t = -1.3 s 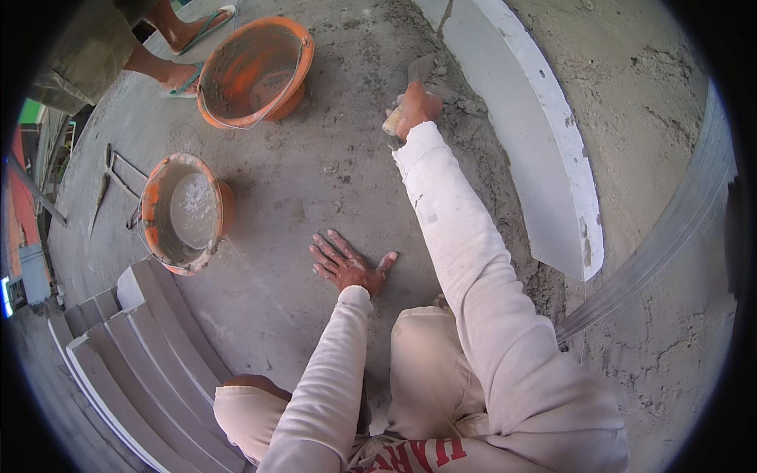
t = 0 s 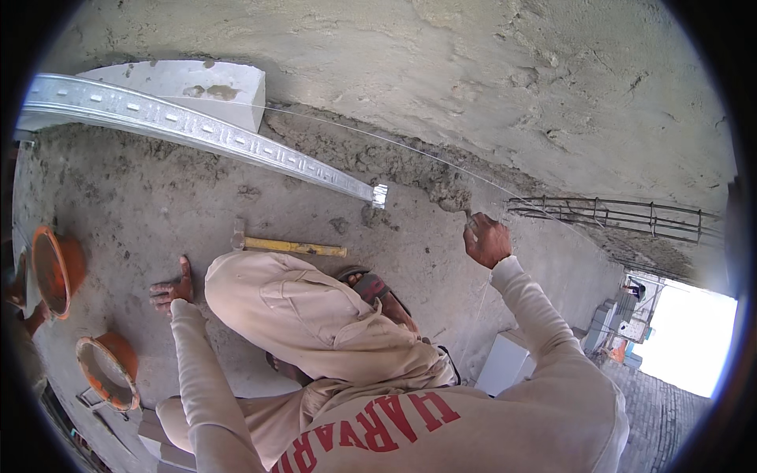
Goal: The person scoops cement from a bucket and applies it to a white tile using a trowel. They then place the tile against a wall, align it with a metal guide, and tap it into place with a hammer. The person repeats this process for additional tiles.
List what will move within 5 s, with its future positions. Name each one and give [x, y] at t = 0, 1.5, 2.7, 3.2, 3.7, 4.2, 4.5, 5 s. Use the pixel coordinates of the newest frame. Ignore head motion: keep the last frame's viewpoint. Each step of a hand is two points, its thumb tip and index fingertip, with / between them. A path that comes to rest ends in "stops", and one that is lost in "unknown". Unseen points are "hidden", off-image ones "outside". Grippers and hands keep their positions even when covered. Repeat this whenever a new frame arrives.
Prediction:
steel trowel with wooden handle: [465, 210] [189, 177] [328, 203] [378, 248] [477, 176] [372, 249] [379, 232] [363, 263]
right hand: [468, 230]/[471, 219] [187, 179]/[193, 188] [321, 215]/[329, 211] [390, 257]/[397, 252] [476, 210]/[482, 201] [387, 265]/[389, 257] [398, 250]/[402, 244] [377, 276]/[380, 269]

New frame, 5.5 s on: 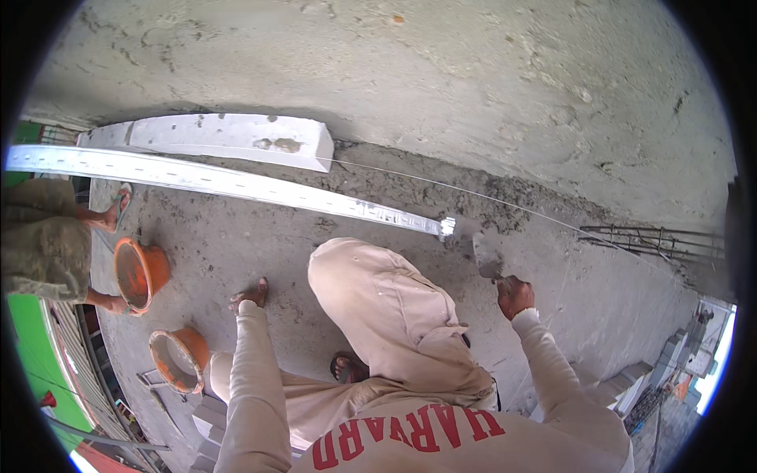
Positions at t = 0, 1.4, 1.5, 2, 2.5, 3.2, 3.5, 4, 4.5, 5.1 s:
steel trowel with wooden handle: [491, 265] [662, 227] [663, 235] outside hidden hidden hidden [593, 449] [572, 363] [512, 248]
left hand: [266, 281]/[229, 296] outside outside [234, 393]/[243, 404] [382, 192]/[383, 196] [608, 281]/[570, 292] [560, 352]/[488, 358] outside outside [402, 391]/[400, 398]
right hand: [502, 287]/[508, 288] [674, 267]/[674, 246] [673, 274]/[672, 255] outside outside outside outside [585, 457]/[582, 459] [578, 389]/[581, 378] [511, 233]/[510, 239]

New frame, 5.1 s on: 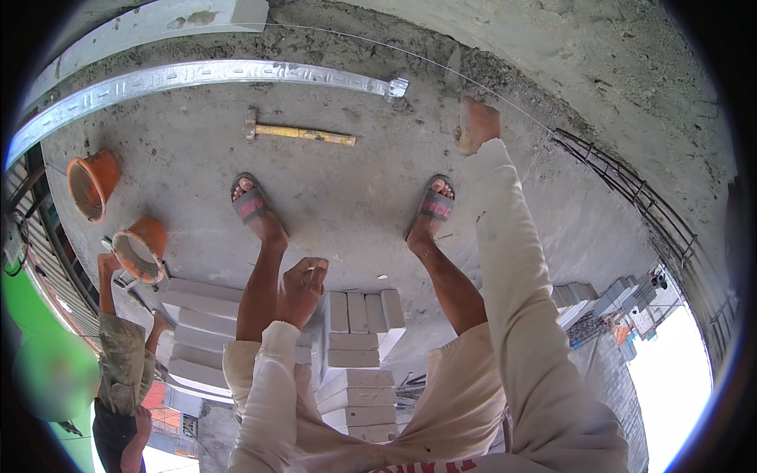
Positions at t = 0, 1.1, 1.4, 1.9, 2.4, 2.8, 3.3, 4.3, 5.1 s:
steel trowel with wooden handle: [457, 116] [323, 45] [397, 72] [484, 98] [480, 91] [497, 102] [468, 124] [243, 74] [271, 86]
left hand: [325, 264]/[326, 270] [324, 248]/[327, 254] [324, 249]/[328, 253] [323, 251]/[327, 253] [325, 253]/[330, 257] [324, 254]/[329, 258] [333, 249]/[337, 274] [264, 260]/[278, 275] [255, 253]/[271, 266]
right hand: [456, 100]/[456, 105] [321, 50]/[335, 45] [396, 86]/[409, 73] [488, 116]/[497, 114] [484, 119]/[491, 115] [502, 121]/[510, 121] [476, 155]/[486, 147] [245, 79]/[262, 64] [267, 97]/[284, 91]

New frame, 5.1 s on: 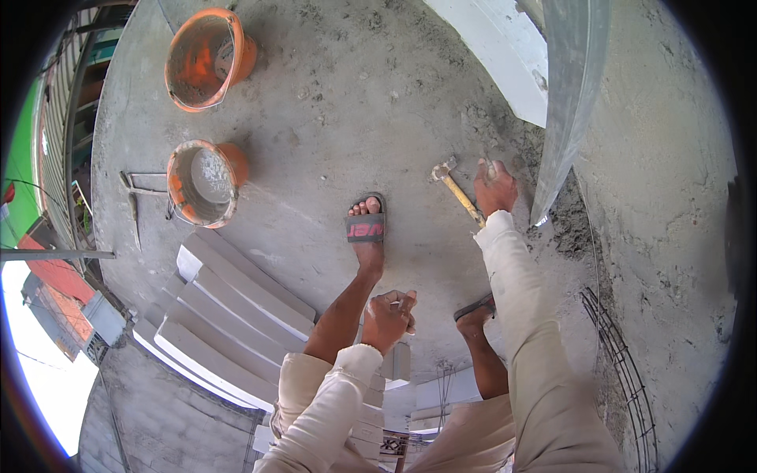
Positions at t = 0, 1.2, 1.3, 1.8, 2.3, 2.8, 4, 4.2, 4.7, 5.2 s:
steel trowel with wooden handle: [486, 156] [653, 275] [635, 226] [485, 293] [434, 319] [472, 319] [551, 345] [517, 334] [462, 274] [471, 276]
orange bucket of wet cement: [206, 182] [206, 182] [206, 182] [206, 182] [206, 182] [205, 186] [463, 295] [443, 282] [426, 292] [426, 292]
long white block tile: [213, 364] [213, 364] [213, 364] [213, 364] [213, 364] [213, 364] [213, 364] [213, 364] [213, 364] [257, 379]
left hand: [416, 292]/[415, 308] [403, 322]/[400, 336] [410, 322]/[407, 338] [382, 295]/[375, 298] [218, 219]/[222, 232] [187, 194]/[190, 199] [410, 280]/[410, 293] [383, 273]/[379, 274] [315, 374]/[325, 375] [271, 402]/[283, 398]
right hand: [480, 163]/[488, 167] [665, 271]/[649, 290] [638, 256]/[630, 280] [497, 311]/[500, 317] [448, 335]/[449, 338] [476, 341]/[477, 349] [549, 370]/[553, 363] [518, 360]/[524, 350] [476, 300]/[481, 287] [487, 299]/[495, 293]

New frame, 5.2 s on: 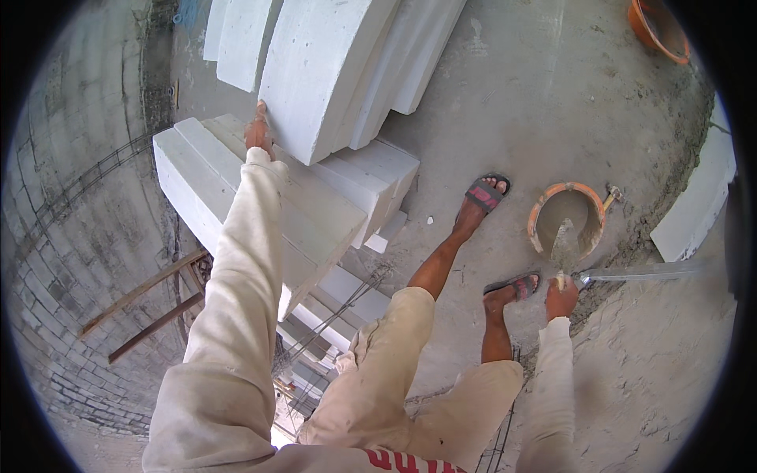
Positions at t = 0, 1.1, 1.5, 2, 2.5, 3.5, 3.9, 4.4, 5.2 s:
steel trowel with wooden handle: [564, 253] [443, 82] [530, 224] [571, 196] [576, 241] [599, 131] [548, 202] [572, 235] [514, 294]
long white block tile: [319, 65] [360, 65] [478, 144] [531, 173] [500, 162] [525, 188] [523, 181] [508, 189] [528, 193]
left hand: [261, 106]/[264, 120] [316, 143]/[333, 139] [389, 250]/[421, 241] [456, 217]/[473, 220] [427, 216]/[441, 226] [458, 233]/[480, 240] [459, 232]/[477, 240] [457, 231]/[474, 240] [470, 240]/[488, 246]
right hand: [553, 276]/[558, 279] [392, 107]/[409, 110] [456, 264]/[486, 265] [523, 199]/[530, 221] [549, 251]/[555, 255] [582, 158]/[586, 167] [530, 237]/[533, 236] [559, 245]/[561, 250] [484, 326]/[488, 332]

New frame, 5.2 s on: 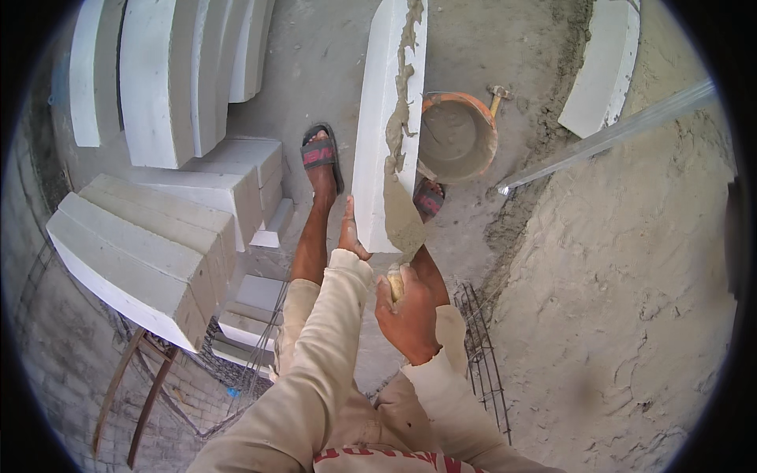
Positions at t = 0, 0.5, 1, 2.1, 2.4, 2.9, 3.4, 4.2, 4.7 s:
steel trowel with wooden handle: [402, 233] [460, 143] [444, 203] [423, 3] [383, 189] [431, 234] [454, 146] [591, 164] [607, 132]
long white block tile: [389, 124] [379, 117] [382, 116] [387, 119] [380, 115] [366, 107] [350, 116] [361, 113] hidden
left hand: [348, 198]/[372, 196] [341, 197]/[361, 193] [341, 200]/[368, 195] [342, 195]/[364, 195] [340, 196]/[369, 195] [333, 205]/[358, 205] [334, 208]/[357, 211] [361, 206]/[380, 215] unknown
right hand: [384, 282]/[392, 285] [446, 163]/[457, 164] [442, 258]/[447, 257] [444, 14]/[451, 29] [415, 213]/[431, 238] [456, 285]/[459, 277] [446, 168]/[454, 166] [605, 178]/[606, 167] [628, 137]/[634, 133]

